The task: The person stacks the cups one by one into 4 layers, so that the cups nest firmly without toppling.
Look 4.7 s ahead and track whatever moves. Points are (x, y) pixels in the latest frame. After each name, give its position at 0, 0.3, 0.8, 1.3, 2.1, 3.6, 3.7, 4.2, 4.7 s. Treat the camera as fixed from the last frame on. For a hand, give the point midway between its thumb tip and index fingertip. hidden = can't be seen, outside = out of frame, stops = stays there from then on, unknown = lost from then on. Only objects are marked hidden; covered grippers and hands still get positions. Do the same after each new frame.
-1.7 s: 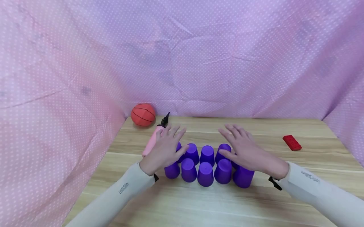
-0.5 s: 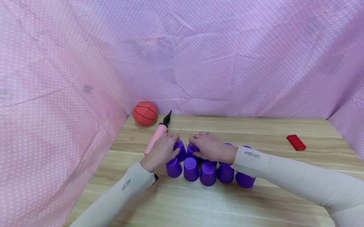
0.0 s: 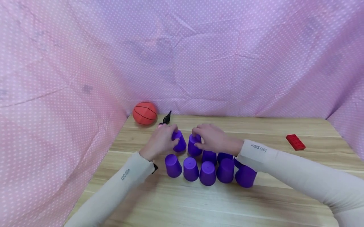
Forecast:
purple plastic cup: (179, 142) (182, 130) (189, 125) (192, 123) (194, 122) (194, 118) stops
purple plastic cup: (195, 145) (202, 129) (211, 124) (207, 123) stops
left hand: (176, 137) (179, 126) (188, 119) (191, 118) (192, 117) (202, 138) (204, 142) (208, 149) (211, 153)
right hand: (194, 142) (202, 126) (211, 120) (207, 119) (206, 118) (221, 124) (222, 128) (226, 147) (228, 153)

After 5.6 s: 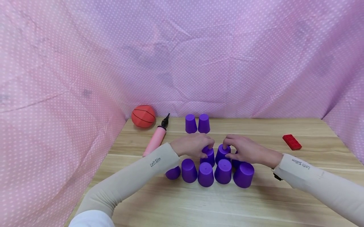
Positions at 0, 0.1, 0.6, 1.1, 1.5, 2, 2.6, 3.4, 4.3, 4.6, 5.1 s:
purple plastic cup: (208, 156) (208, 156) (207, 148) (207, 135) (210, 131) (212, 129) (215, 128) (216, 125) stops
purple plastic cup: (223, 153) (223, 153) (224, 149) (229, 134) (228, 128) (229, 127) (230, 127) (229, 126) stops
left hand: (207, 156) (207, 155) (207, 142) (208, 130) (212, 126) (214, 125) (217, 123) (217, 120) (201, 119) (193, 125) (179, 146)
right hand: (225, 154) (225, 154) (226, 145) (229, 131) (228, 124) (229, 122) (231, 123) (231, 122) (233, 125) (236, 133) (243, 148)

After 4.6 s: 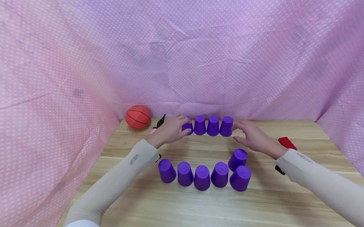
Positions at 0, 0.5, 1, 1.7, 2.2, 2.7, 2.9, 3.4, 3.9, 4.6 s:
purple plastic cup: (238, 159) (238, 159) (238, 160) (238, 160) (237, 160) (237, 157) (237, 153) (236, 127) (230, 114) (223, 112)
purple plastic cup: (167, 171) (167, 171) (167, 171) (167, 172) (166, 171) (170, 161) (174, 150) (185, 127) (190, 113) (193, 112)
left hand: (190, 128) (176, 149) (166, 166) (163, 170) (162, 168) (166, 156) (170, 147) (182, 122) (189, 108) (192, 105)
right hand: (233, 135) (240, 151) (240, 157) (240, 158) (240, 159) (240, 154) (240, 149) (238, 125) (231, 110) (223, 106)

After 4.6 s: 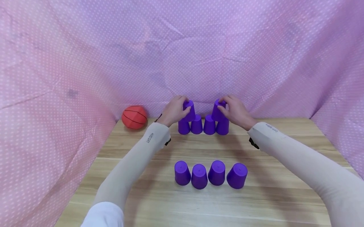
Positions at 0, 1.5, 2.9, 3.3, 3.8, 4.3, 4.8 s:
purple plastic cup: (182, 173) (182, 173) (182, 173) (183, 173) (183, 174) (182, 172) (183, 165)
purple plastic cup: (199, 177) (199, 177) (199, 177) (199, 177) (199, 177) (200, 173) (203, 163)
left hand: (188, 104) (178, 112) (180, 171) (181, 172) (181, 173) (180, 170) (181, 162)
right hand: (218, 105) (221, 114) (200, 177) (199, 178) (198, 178) (200, 173) (206, 164)

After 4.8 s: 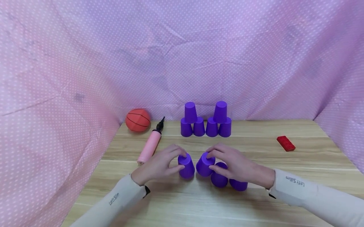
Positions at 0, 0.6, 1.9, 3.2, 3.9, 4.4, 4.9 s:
purple plastic cup: (186, 166) (186, 153) (188, 100) (189, 91) (193, 92) (195, 94) (196, 96)
purple plastic cup: (205, 164) (210, 151) (207, 111) (205, 112) stops
left hand: (184, 163) (183, 151) (185, 94) (186, 83) (191, 84) (194, 86) (196, 87)
right hand: (208, 165) (213, 152) (207, 106) stops

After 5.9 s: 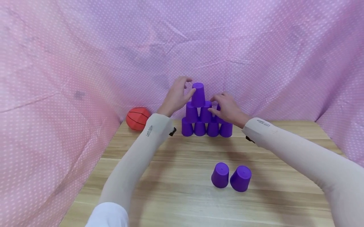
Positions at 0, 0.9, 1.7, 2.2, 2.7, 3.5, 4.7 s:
purple plastic cup: (220, 175) (220, 175) (220, 175) (221, 175) (221, 176) (220, 175) (197, 136)
purple plastic cup: (241, 178) (241, 178) (241, 178) (240, 179) (240, 180) (240, 178) (236, 150)
left hand: (192, 84) (206, 125) (218, 165) (220, 172) (221, 175) (221, 174) (195, 133)
right hand: (209, 106) (220, 130) (241, 170) (243, 180) (245, 182) (244, 181) (240, 150)

